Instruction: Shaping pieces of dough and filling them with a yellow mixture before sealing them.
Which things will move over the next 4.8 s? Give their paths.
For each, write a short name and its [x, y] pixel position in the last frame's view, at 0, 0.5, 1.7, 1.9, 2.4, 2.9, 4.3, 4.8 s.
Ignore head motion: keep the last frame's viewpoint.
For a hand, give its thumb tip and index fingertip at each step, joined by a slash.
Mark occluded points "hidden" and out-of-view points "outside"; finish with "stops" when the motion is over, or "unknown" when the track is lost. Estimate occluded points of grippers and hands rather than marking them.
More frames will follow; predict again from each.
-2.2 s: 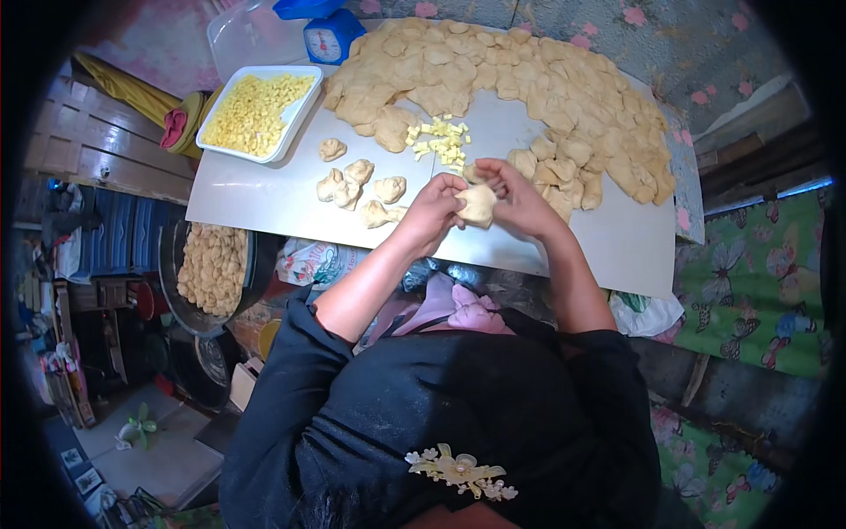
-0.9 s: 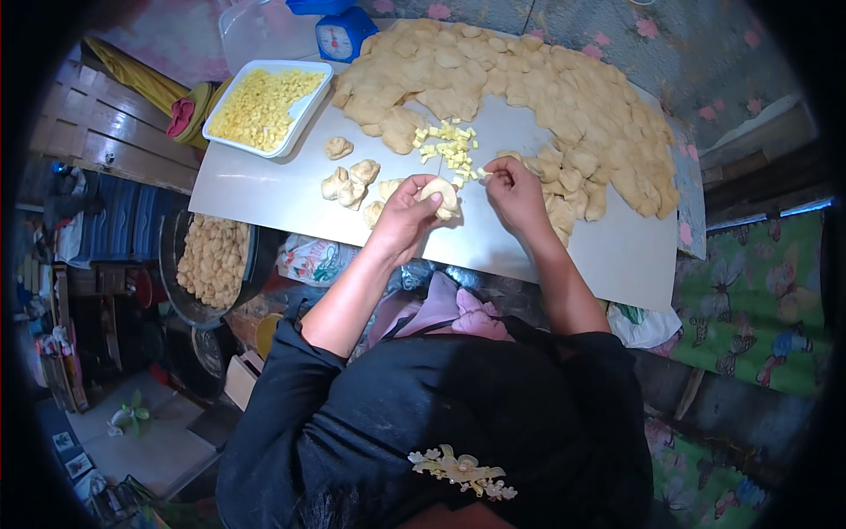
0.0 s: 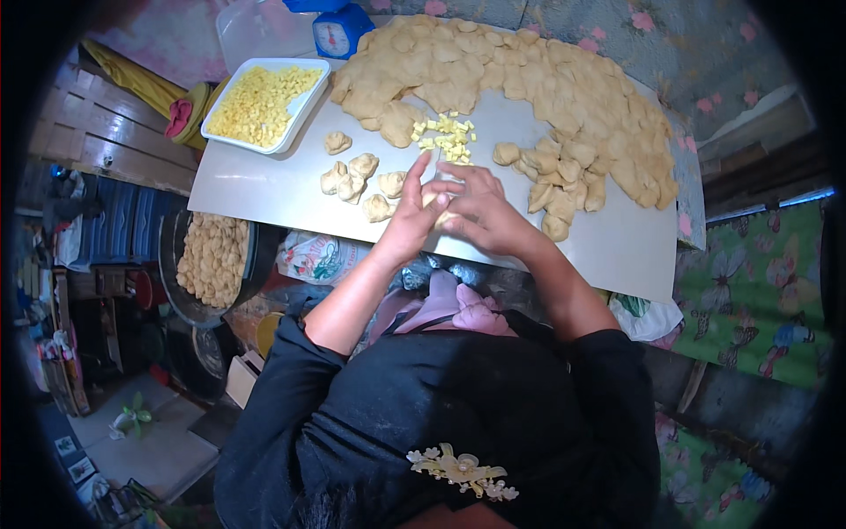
dough piece: [443, 210] [362, 162] [307, 140] stops
dough piece: [506, 153] hidden [415, 185] [335, 170] [321, 167] stops
dough piece: hidden hidden [523, 158] [527, 162] [434, 196] [453, 174] [441, 179] [454, 187]
left hand: [446, 198]/[435, 164] [347, 147]/[347, 138] [422, 190]/[429, 172] [336, 174]/[336, 152] [431, 187]/[436, 174] [443, 203]/[449, 170] [440, 183]/[445, 162] [451, 190]/[449, 175]
right hand: [447, 228]/[445, 205] [499, 162]/[492, 142] [435, 197]/[458, 144] [536, 168]/[546, 137] [477, 169]/[478, 148] [461, 177]/[464, 162] [452, 183]/[454, 167] [478, 203]/[460, 179]

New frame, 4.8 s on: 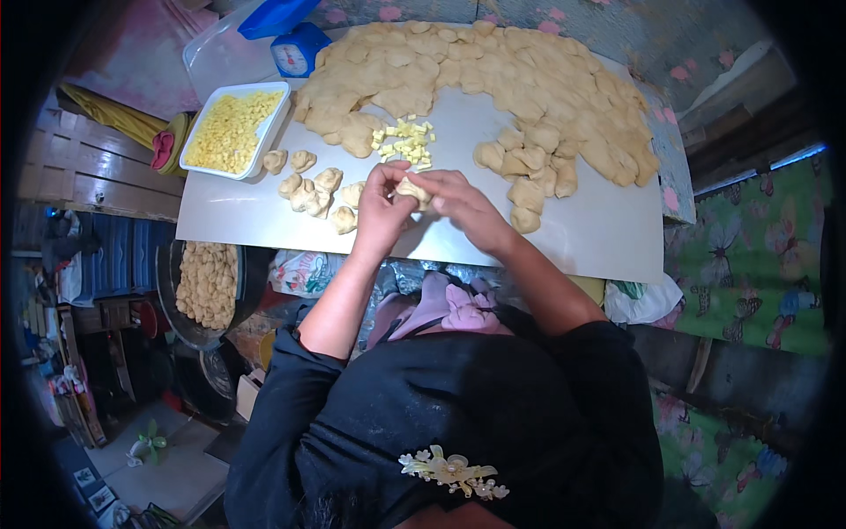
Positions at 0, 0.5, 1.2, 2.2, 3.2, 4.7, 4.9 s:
dough piece: [412, 190] [420, 209] [429, 232] stops
dough piece: [490, 156] [491, 156] [355, 178] hidden [413, 167] [410, 182] [416, 182]
dough piece: [526, 220] [526, 220] [526, 220] [497, 211] hidden [499, 220] [499, 220]
left hand: [411, 193]/[408, 179] [464, 231]/[451, 185] [344, 185]/[345, 162] [460, 228]/[458, 219] [404, 161]/[409, 147] [411, 188]/[400, 158] [411, 184]/[399, 156]
right hand: [438, 203]/[416, 182] [497, 172]/[502, 163] [374, 168]/[370, 163] [505, 211]/[511, 191] [426, 183]/[417, 165] [423, 174]/[417, 162] [432, 203]/[423, 184]

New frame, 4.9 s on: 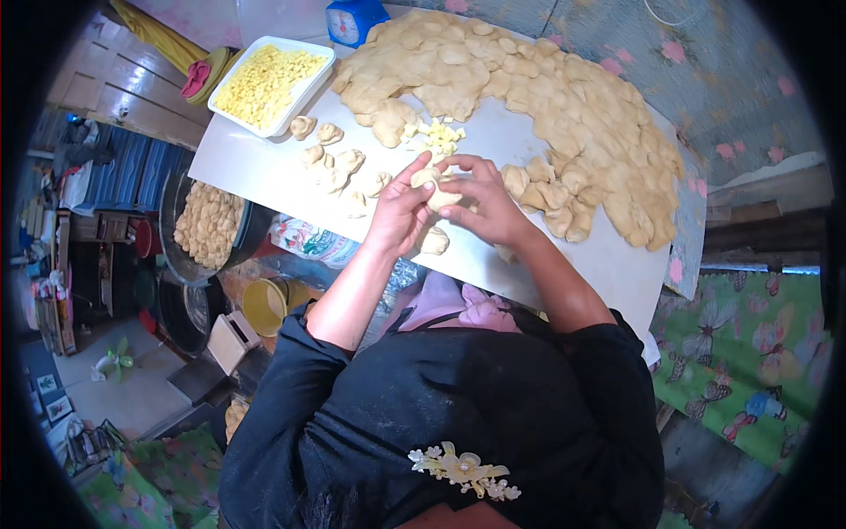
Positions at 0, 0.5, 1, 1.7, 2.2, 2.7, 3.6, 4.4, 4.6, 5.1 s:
dough piece: [435, 188] [479, 225] [482, 208] [479, 206] hidden hidden [477, 201] hidden hidden hidden
dough piece: hidden hidden [515, 180] [429, 166] [433, 169] [453, 182] hidden hidden hidden hidden
left hand: [430, 188]/[426, 155] [476, 218]/[481, 217] [472, 219]/[474, 206] [411, 169]/[424, 155] [417, 171]/[424, 151] [446, 194]/[456, 169] [318, 231]/[325, 224] [324, 204]/[339, 162] [337, 192]/[353, 149] [348, 181]/[359, 137]
right hand: [445, 213]/[442, 191] [489, 187]/[496, 181] [557, 191]/[546, 173] [479, 141]/[475, 129] [429, 196]/[432, 175] [456, 196]/[457, 173] [440, 265]/[472, 199] [367, 221]/[373, 181] [367, 213]/[378, 169] [358, 177]/[370, 145]

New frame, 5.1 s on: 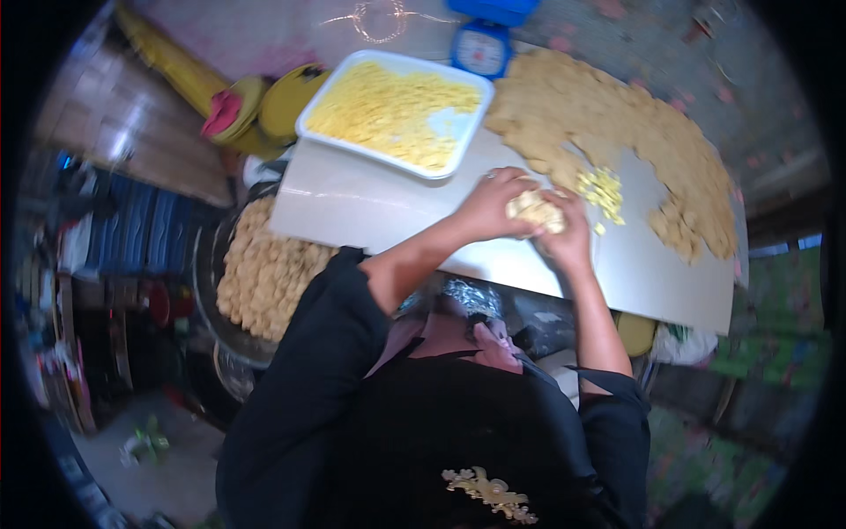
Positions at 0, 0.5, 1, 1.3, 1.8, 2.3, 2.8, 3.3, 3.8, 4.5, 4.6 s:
bunch of filled dough balls: [534, 210] [187, 297] hidden hidden hidden hidden hidden hidden hidden hidden hidden
dough piece: hidden hidden hidden [659, 222] [592, 242] [571, 243] [618, 230] [649, 239] [610, 279] hidden hidden
dough piece: hidden hidden hidden hidden hidden hidden [679, 234] [679, 234] [652, 237] [608, 241] [616, 236]
left hand: [534, 235]/[537, 186] [159, 290]/[147, 260] [449, 234]/[452, 219] [598, 263]/[600, 251] [590, 236]/[586, 222] [566, 238]/[564, 223] [605, 233]/[603, 213] [635, 243]/[634, 220] [612, 279]/[608, 271] [598, 237]/[602, 234] [603, 234]/[606, 225]
right hand: [535, 229]/[546, 195] [227, 265]/[197, 205] [492, 250]/[484, 219] [657, 230]/[658, 211] [616, 228]/[614, 221] [605, 247]/[605, 239] [625, 253]/[625, 229] [645, 262]/[651, 238] [654, 245]/[666, 217] [615, 255]/[621, 237] [632, 247]/[632, 235]

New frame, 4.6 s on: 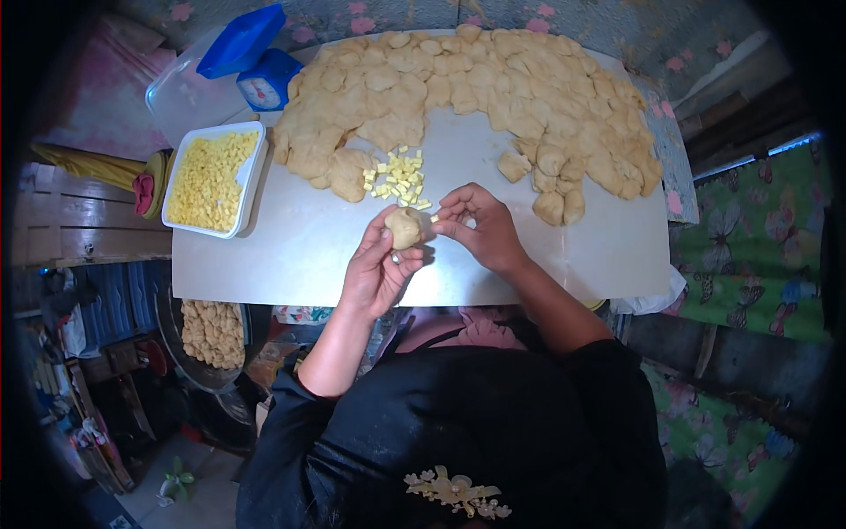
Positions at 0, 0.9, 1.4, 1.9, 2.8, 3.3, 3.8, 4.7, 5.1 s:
dough piece: [406, 227] [444, 275] stops
dough piece: [513, 165] [495, 181] [382, 228] [411, 219] [460, 254] [468, 270] stops
dough piece: hidden hidden hidden hidden [545, 161] [392, 213] [423, 222] [460, 224] [460, 224]
left hand: [383, 232]/[400, 216] [450, 280]/[460, 248] [379, 231]/[367, 207] [410, 232]/[404, 199] [464, 258]/[465, 233] [388, 216]/[396, 195] [428, 241]/[424, 197] [377, 219]/[383, 202] [393, 217]/[392, 192]
right hand: [437, 232]/[438, 215] [491, 199]/[497, 171] [432, 208]/[432, 189] [428, 225]/[427, 205] [540, 168]/[548, 149] [427, 211]/[427, 201] [436, 217]/[428, 204] [427, 188]/[422, 182] [411, 223]/[411, 209]

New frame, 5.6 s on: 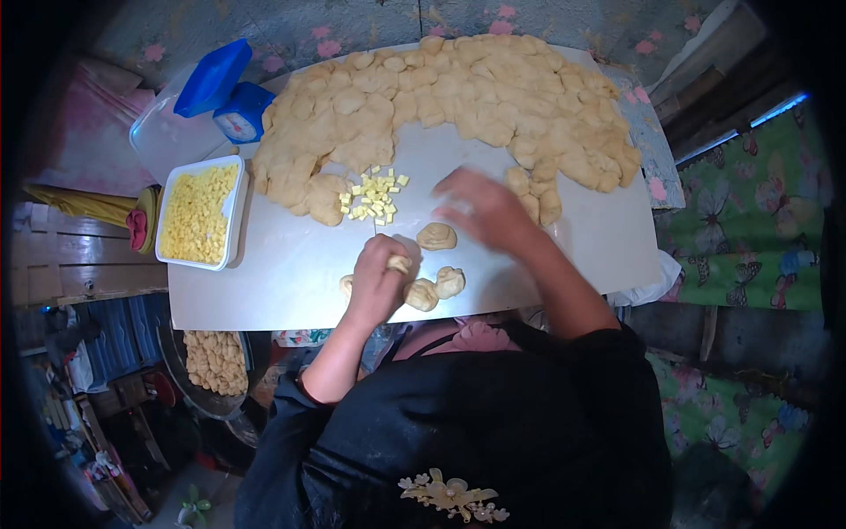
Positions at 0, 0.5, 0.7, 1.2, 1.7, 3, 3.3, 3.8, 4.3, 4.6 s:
dough piece: hidden [402, 224] [403, 219] [402, 204] [434, 203] [398, 191] [427, 229] [491, 246] [491, 246] hidden
dough piece: hidden [525, 208] [525, 208] [525, 208] [525, 208] [525, 208] [525, 208] [527, 202] [354, 221] [381, 203]
left hand: [400, 268]/[402, 253] [374, 238]/[388, 223] [380, 238]/[382, 223] [403, 212]/[401, 195] [417, 223]/[420, 190] [394, 198]/[394, 176] [412, 194]/[381, 159] [466, 246]/[470, 213] [343, 221]/[343, 210] [370, 210]/[371, 188]
right hand: [450, 213]/[448, 194] [402, 197]/[402, 181] [410, 186]/[405, 173] [435, 185]/[436, 165] [435, 203]/[433, 188] [406, 202]/[404, 184] [418, 242]/[421, 224] [517, 205]/[528, 186] [405, 192]/[399, 174] [392, 224]/[393, 204]

